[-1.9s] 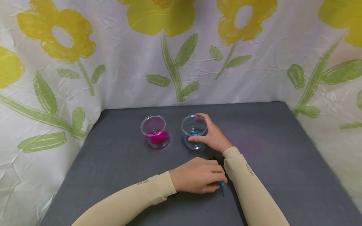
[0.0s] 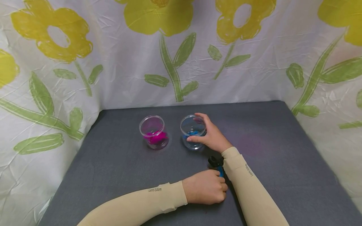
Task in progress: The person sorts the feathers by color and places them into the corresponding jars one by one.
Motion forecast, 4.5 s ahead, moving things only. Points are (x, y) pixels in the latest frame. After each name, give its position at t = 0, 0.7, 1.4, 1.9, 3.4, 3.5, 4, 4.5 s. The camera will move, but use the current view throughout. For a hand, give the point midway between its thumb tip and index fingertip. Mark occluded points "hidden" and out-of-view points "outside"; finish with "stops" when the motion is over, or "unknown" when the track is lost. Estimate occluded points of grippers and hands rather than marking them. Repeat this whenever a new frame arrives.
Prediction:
blue feather: (221, 172) (221, 173) (219, 173) (213, 171) (186, 130) (186, 128) (183, 124) (179, 126)
left hand: (216, 195) (219, 194) (217, 198) (215, 197) (179, 127) (178, 125) stops

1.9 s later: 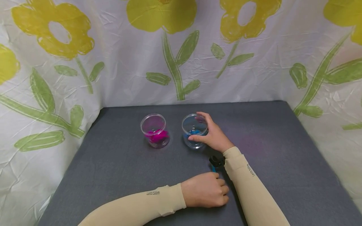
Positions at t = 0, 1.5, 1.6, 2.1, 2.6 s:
blue feather: (214, 171) (190, 130) (189, 128) (187, 123) (184, 126)
left hand: (217, 197) (181, 127) (180, 124) (178, 119) (178, 122)
right hand: (190, 124) (190, 125) (190, 125) (189, 126) (184, 130)

